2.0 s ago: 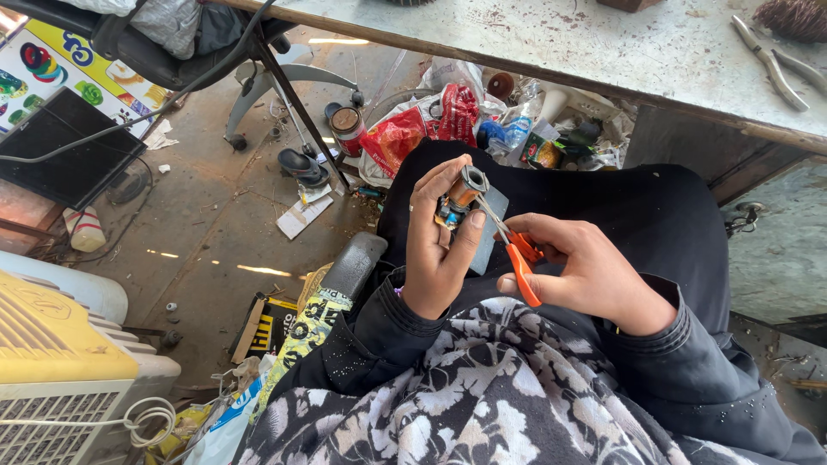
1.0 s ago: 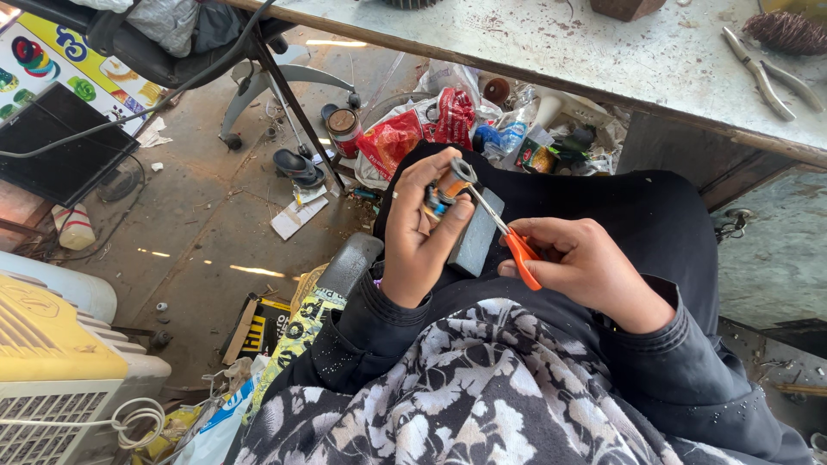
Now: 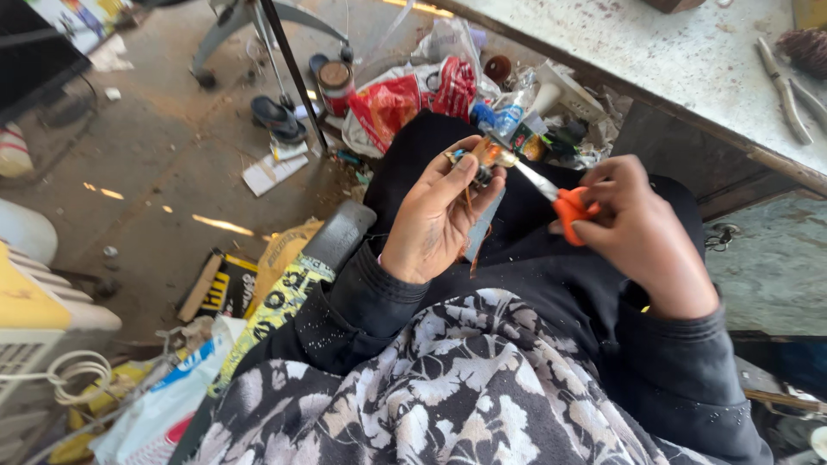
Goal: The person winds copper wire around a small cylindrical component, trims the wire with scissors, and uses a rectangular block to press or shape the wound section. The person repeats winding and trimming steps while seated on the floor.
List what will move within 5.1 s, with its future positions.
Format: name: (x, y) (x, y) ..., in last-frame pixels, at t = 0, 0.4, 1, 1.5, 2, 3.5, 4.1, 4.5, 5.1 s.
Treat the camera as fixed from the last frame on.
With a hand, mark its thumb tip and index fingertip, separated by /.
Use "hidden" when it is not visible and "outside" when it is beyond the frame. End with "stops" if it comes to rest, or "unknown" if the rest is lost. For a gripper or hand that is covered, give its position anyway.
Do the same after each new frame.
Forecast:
small copper-wound coil component: (482, 156) (479, 156) (471, 206) (464, 198) (477, 192) (522, 247) (524, 237) (525, 236) (529, 243)
orange-handled scissors: (560, 201) (584, 190) (607, 161) (540, 182) (702, 84) (720, 83) stops
left hand: (462, 156)/(481, 139) (448, 152)/(484, 157) (459, 168)/(480, 173) (487, 182)/(486, 175) (469, 184)/(473, 164) (519, 256)/(542, 212) (537, 267)/(550, 200) (535, 258)/(549, 209) (540, 266)/(553, 219)
right hand: (567, 221)/(592, 175) (614, 207)/(617, 169) (626, 193)/(649, 167) (544, 229)/(579, 174) (692, 114)/(716, 106) (550, 259)/(544, 246) (557, 252)/(560, 232) (535, 255)/(542, 233) (540, 274)/(536, 254)

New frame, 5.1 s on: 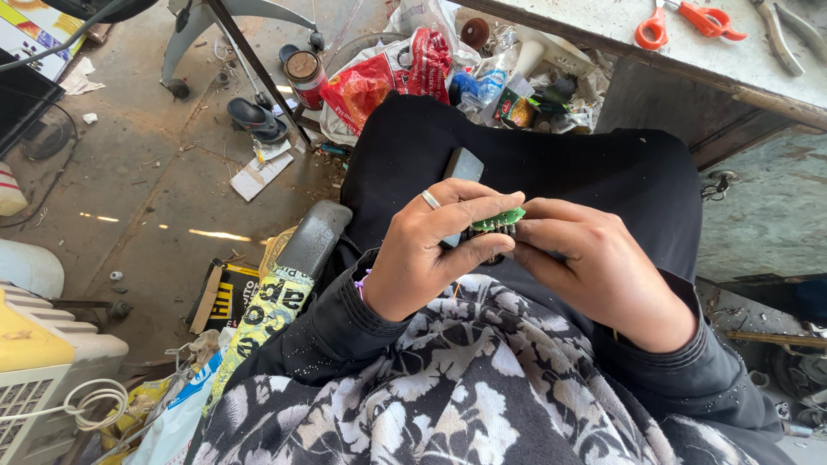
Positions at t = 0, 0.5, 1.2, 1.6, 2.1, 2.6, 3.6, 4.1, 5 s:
small copper-wound coil component: (496, 223) (477, 220) (476, 213) (472, 218) (474, 208) (466, 223) (479, 238) (463, 210) (477, 221)
left hand: (507, 247)/(514, 196) (494, 219)/(497, 195) (498, 221)/(498, 185) (486, 216)/(491, 187) (493, 221)/(494, 185) (472, 218)/(484, 197) (484, 254)/(498, 210) (464, 237)/(455, 178) (503, 273)/(471, 209)
right hand: (513, 254)/(507, 233) (497, 246)/(499, 234) (497, 234)/(502, 219) (489, 226)/(489, 221) (483, 228)/(478, 206) (487, 220)/(480, 217) (505, 249)/(496, 243) (522, 230)/(518, 237) (504, 230)/(506, 210)

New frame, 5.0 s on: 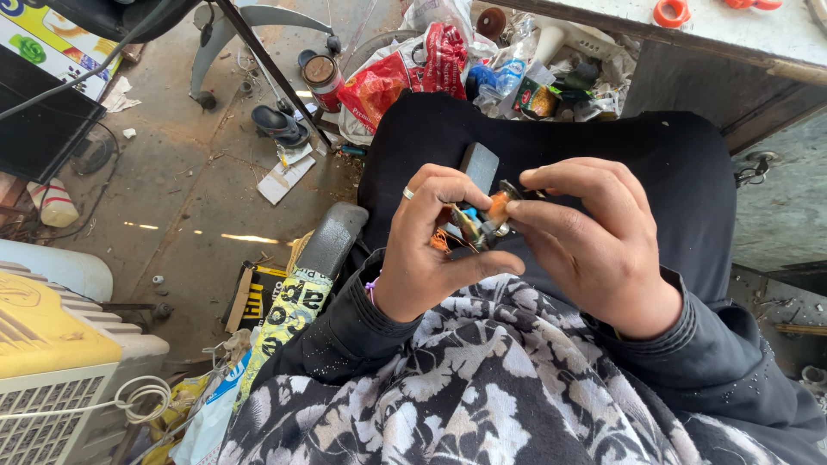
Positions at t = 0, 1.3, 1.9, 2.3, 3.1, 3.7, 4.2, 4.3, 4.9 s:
small copper-wound coil component: (488, 217) (389, 160) (396, 174) (386, 189) (401, 196) (469, 218) (491, 220) (490, 218) (467, 196)
tangled copper wire bundle: (441, 240) (449, 223) (504, 205) (497, 248) (492, 264) (520, 275) stops
left hand: (518, 270)/(481, 205) (374, 185)/(368, 154) (374, 202)/(374, 164) (364, 232)/(364, 178) (384, 237)/(375, 182) (488, 265)/(447, 215) (501, 269)/(477, 217) (499, 262)/(476, 214) (449, 222)/(448, 190)
right hand: (517, 225)/(517, 205) (450, 247)/(430, 205) (524, 228)/(479, 184) (534, 250)/(477, 236) (516, 240)/(469, 255) (549, 221)/(536, 200) (511, 229)/(530, 220) (513, 229)/(529, 220) (474, 251)/(499, 220)

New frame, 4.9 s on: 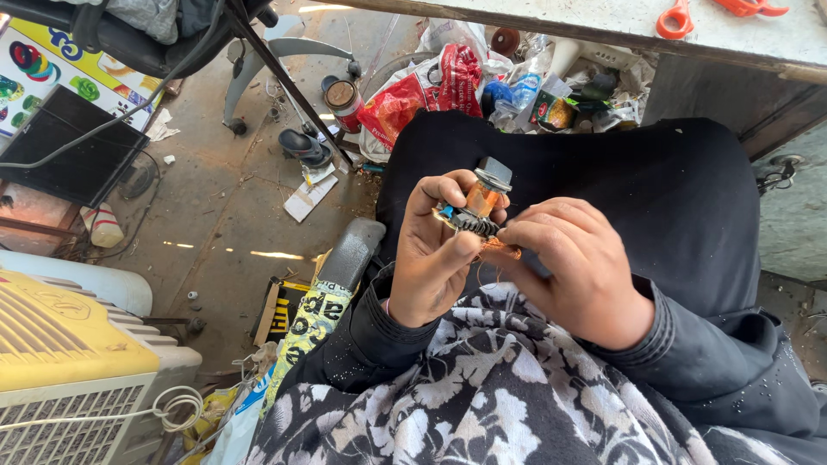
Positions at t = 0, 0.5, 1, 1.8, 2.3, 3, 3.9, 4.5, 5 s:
small copper-wound coil component: (476, 208) (480, 213) (487, 209) (470, 217) (445, 223) (451, 183) (427, 200) (421, 209) (446, 233)
orange-handled scissors: (700, 12) (700, 12) (700, 12) (725, 17) (715, 36) (537, 226) (504, 239) (496, 237) (472, 224)
left hand: (459, 233)/(458, 203) (467, 236)/(455, 180) (474, 216)/(493, 161) (448, 193)/(485, 180) (443, 181)/(468, 185) (413, 181)/(443, 161) (412, 227)/(418, 141) (409, 251)/(426, 154) (469, 285)/(450, 192)
right hand: (485, 262)/(507, 231) (505, 269)/(502, 251) (619, 132)/(624, 135) (775, 26)/(765, 18) (727, 74)/(751, 49) (560, 247)/(541, 211) (524, 259)/(511, 229) (517, 257)/(504, 223) (511, 230)/(492, 196)

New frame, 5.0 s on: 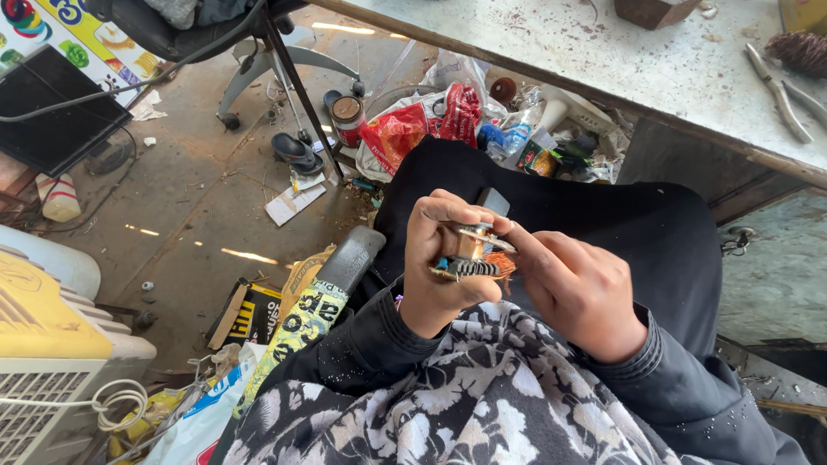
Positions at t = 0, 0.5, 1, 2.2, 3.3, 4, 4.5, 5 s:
small copper-wound coil component: (469, 252) (466, 266) (472, 281) (498, 230) (509, 231) (520, 240) (517, 235) (526, 243)
orange-handled scissors: (501, 245) (507, 286) (505, 309) (545, 257) (585, 256) (605, 269) (611, 270) (709, 73)
left hand: (488, 301)/(475, 216) (419, 234)/(503, 256) (428, 285)/(505, 265) (474, 235)/(493, 202) (509, 246)/(500, 219) (523, 247)/(521, 233) (513, 243)/(520, 216) (533, 257)/(530, 210)
right hand: (517, 260)/(508, 226) (508, 314)/(497, 288) (511, 340)/(508, 325) (517, 258)/(528, 240) (577, 269)/(571, 255) (598, 285)/(597, 263) (626, 282)/(613, 245) (685, 95)/(699, 76)

